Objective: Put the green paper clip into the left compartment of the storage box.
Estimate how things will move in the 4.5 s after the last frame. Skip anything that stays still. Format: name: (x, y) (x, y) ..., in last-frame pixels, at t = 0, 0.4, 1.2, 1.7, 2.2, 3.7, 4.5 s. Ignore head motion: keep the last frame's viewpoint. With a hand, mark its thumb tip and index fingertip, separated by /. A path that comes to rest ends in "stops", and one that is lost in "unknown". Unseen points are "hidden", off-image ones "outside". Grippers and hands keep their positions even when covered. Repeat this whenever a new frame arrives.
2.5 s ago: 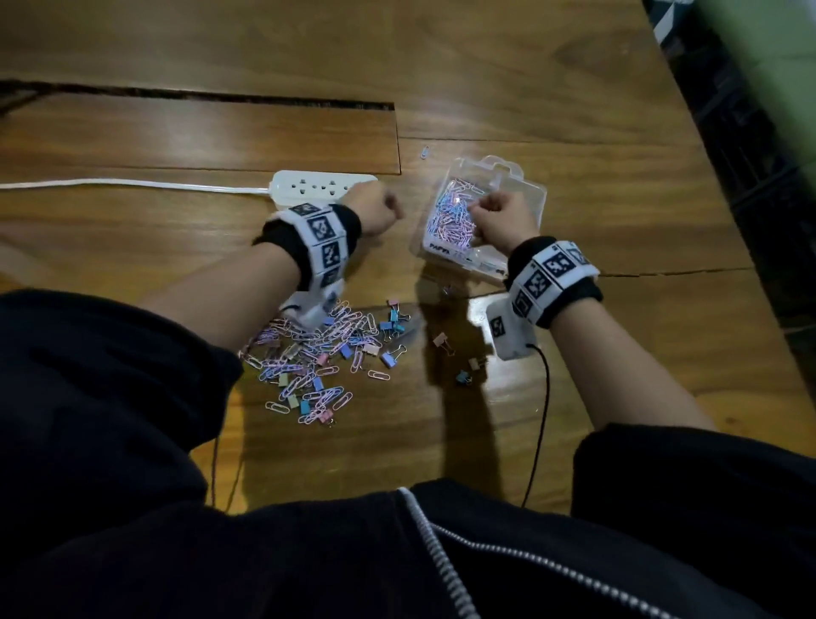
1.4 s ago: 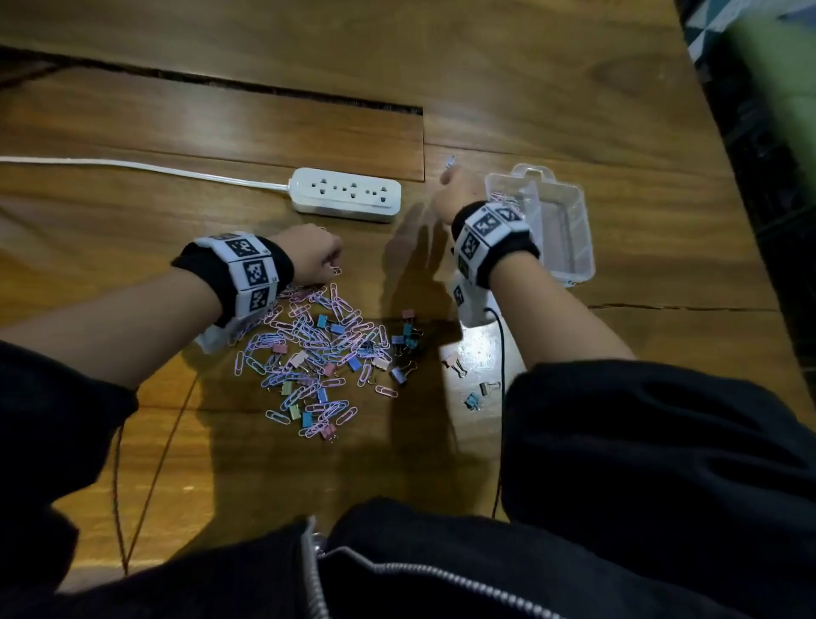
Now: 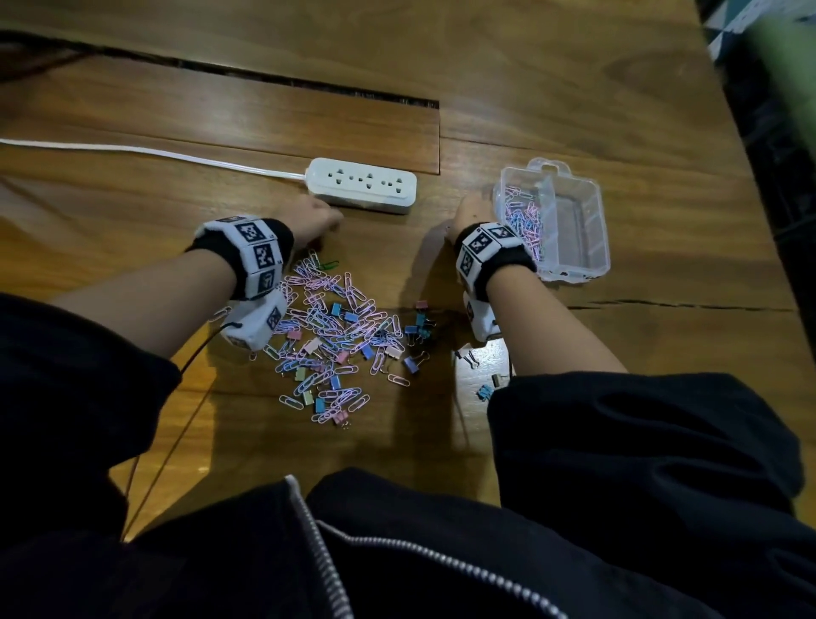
bunch of pastel paper clips: hidden hidden hidden (325, 271) (324, 276) (333, 295) hidden
bunch of pastel paper clips: hidden hidden hidden (357, 284) (394, 303) hidden hidden
left hand: (341, 221)/(339, 232) (325, 231)/(322, 222) (322, 247)/(312, 245) (322, 284)/(311, 279) (322, 282)/(324, 278) (342, 286)/(333, 288) (568, 183)/(564, 196)
right hand: (461, 221)/(459, 235) (444, 225)/(441, 226) (329, 283)/(361, 272) (356, 294)/(361, 289) (396, 274)/(380, 286) (382, 336)/(372, 319) (559, 239)/(555, 244)

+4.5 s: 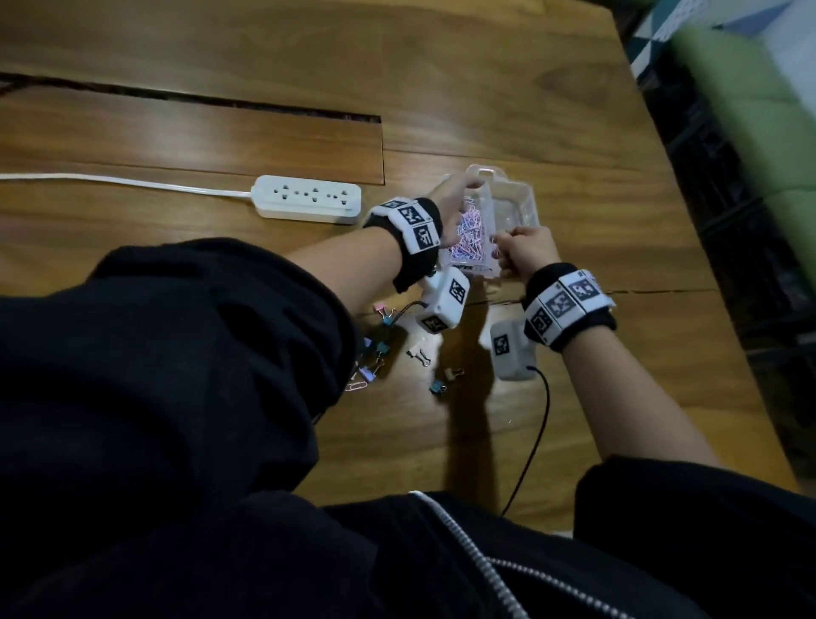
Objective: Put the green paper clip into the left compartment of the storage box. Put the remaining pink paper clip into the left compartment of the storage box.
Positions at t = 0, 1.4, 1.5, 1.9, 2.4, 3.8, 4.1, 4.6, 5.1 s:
bunch of pastel paper clips: hidden hidden hidden (352, 324) (370, 340) (375, 350) (379, 345) (385, 337) hidden
left hand: (493, 186)/(493, 198) (307, 340)/(289, 338) (302, 331)/(288, 334) (310, 360)/(303, 329) (297, 337)/(310, 335) (307, 329)/(307, 333) (313, 316)/(294, 326) (322, 316)/(310, 347) (317, 373)/(303, 364)
right hand: (494, 238)/(490, 243) (322, 340)/(333, 348) (322, 343)/(337, 349) (351, 331)/(361, 330) (367, 322)/(364, 327) (367, 315)/(366, 330) (355, 328)/(336, 341) (393, 319)/(375, 315) (358, 372)/(366, 364)

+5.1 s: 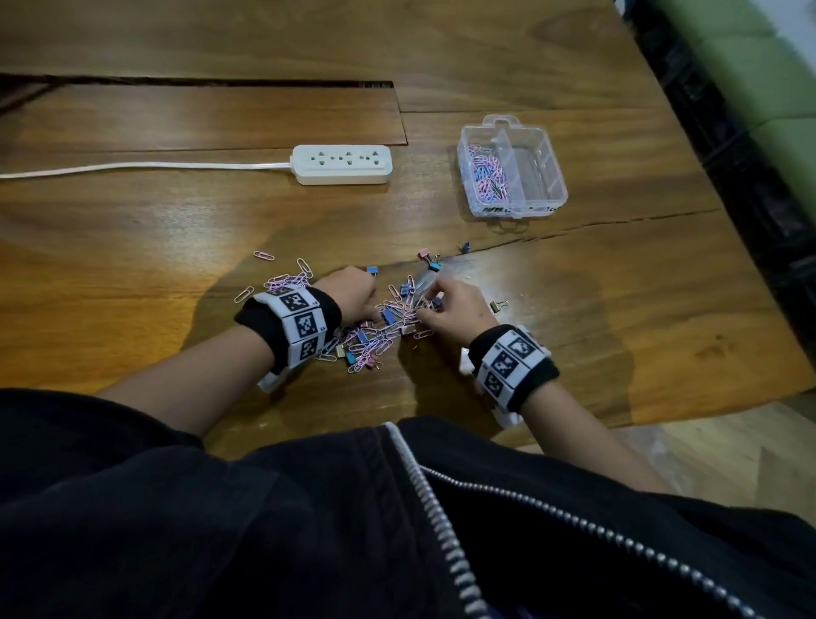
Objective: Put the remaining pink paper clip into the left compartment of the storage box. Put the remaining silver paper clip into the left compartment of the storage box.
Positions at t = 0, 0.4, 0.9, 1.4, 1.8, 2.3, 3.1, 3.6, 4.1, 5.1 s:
clear plastic storage box: (511, 168) (511, 168) (511, 168) (511, 165) (487, 174) stops
left hand: (381, 315)/(368, 309) (374, 284)/(366, 297) (467, 187)/(466, 187) (520, 136)/(528, 149) (446, 170)/(444, 173) (295, 277)/(290, 251) (293, 268)/(310, 265) (313, 291)/(312, 258) (337, 294)/(326, 295) (323, 292)/(310, 278)
right hand: (419, 308)/(424, 302) (412, 317)/(419, 316) (478, 224)/(487, 228) (508, 152)/(504, 155) (470, 179)/(454, 172) (444, 201)/(440, 187) (329, 296)/(315, 277) (359, 295)/(349, 292) (391, 281)/(377, 277) (343, 295)/(342, 271)

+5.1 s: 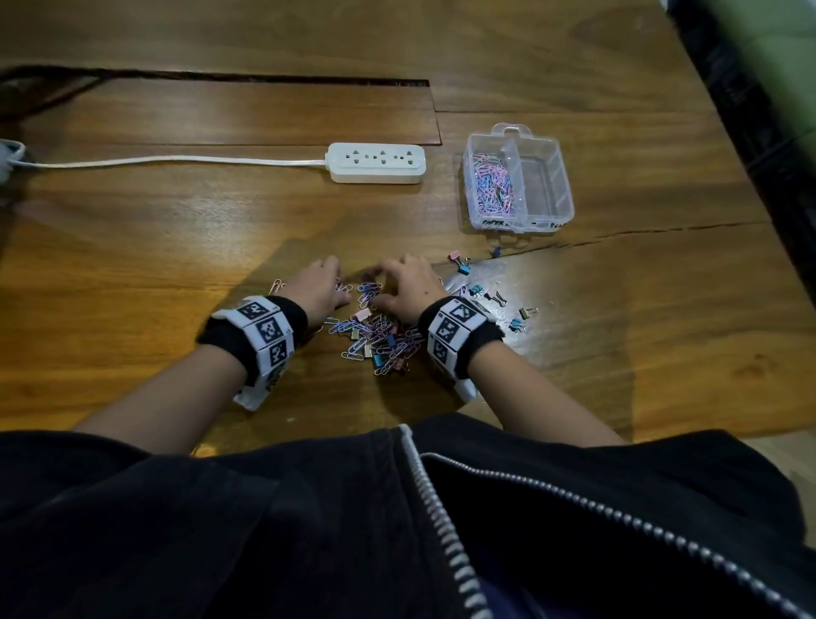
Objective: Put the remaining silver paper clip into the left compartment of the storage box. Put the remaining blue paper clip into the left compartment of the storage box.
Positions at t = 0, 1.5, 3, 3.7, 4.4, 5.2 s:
bunch of pastel paper clips: hidden (323, 287) (323, 313) hidden hidden hidden
bunch of pastel paper clips: hidden hidden (399, 309) (453, 302) (537, 183) hidden
left hand: (352, 291)/(340, 276) (328, 273)/(328, 278) (348, 330)/(333, 312) (343, 310)/(337, 318) (524, 161)/(525, 161) (306, 291)/(289, 258)
right hand: (373, 295)/(373, 270) (365, 307)/(369, 292) (395, 308)/(405, 314) (444, 282)/(437, 292) (536, 164)/(531, 166) (442, 291)/(445, 280)

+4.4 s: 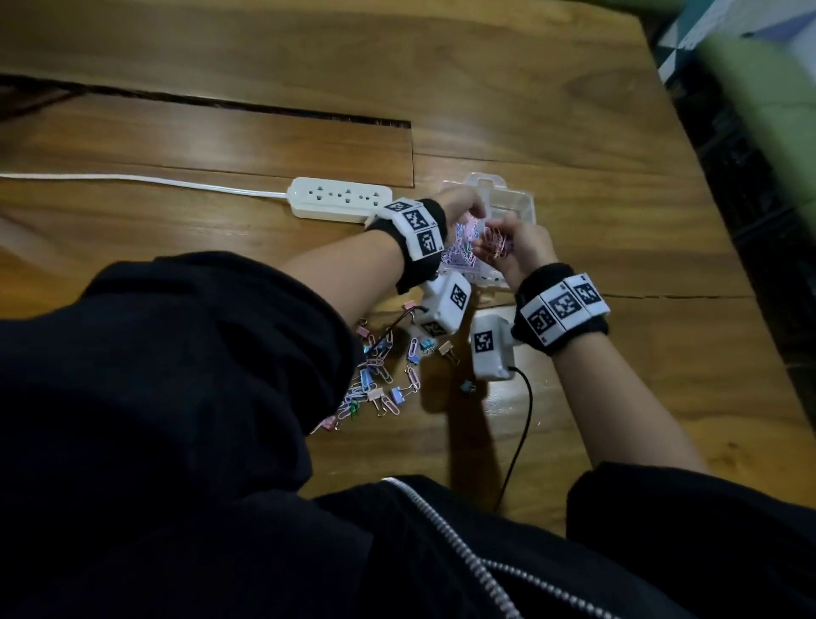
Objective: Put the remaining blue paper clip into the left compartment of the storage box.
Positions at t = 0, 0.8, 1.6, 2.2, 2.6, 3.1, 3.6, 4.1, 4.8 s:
left hand: (483, 217)/(487, 216) (240, 330)/(229, 292) (288, 390)/(295, 348) (295, 359)/(300, 351) (294, 347)/(277, 354) (293, 379)/(283, 376) (267, 361)/(266, 353) (282, 410)/(283, 371) (281, 355)/(271, 334)
right hand: (496, 221)/(488, 223) (381, 347)/(385, 335) (305, 373)/(310, 357) (320, 376)/(328, 357) (319, 374)/(327, 354) (345, 371)/(348, 362) (307, 393)/(306, 371) (332, 383)/(327, 365) (373, 368)/(362, 355)

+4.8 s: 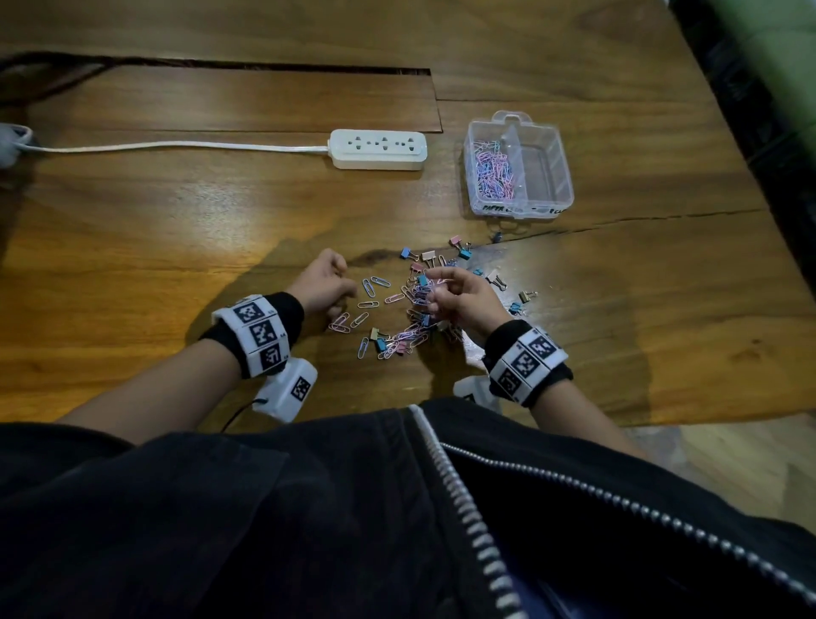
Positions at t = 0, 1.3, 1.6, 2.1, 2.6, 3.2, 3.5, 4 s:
bunch of pastel paper clips: hidden hidden (321, 297) (331, 299) (340, 300) hidden hidden hidden
bunch of pastel paper clips: (436, 291) hidden (440, 310) hidden hidden hidden (448, 307) (438, 304)
left hand: (350, 291)/(344, 269) (378, 299)/(370, 302) (330, 285)/(331, 274) (352, 330)/(344, 323) (355, 283)/(362, 288) (374, 314)/(368, 316) (371, 287)/(365, 287) (371, 324)/(367, 273)
right hand: (436, 294)/(427, 281) (403, 316)/(408, 321) (431, 297)/(420, 280) (416, 296)/(436, 309) (409, 325)/(412, 315) (435, 303)/(443, 303) (437, 296)/(439, 295) (441, 287)/(422, 288)

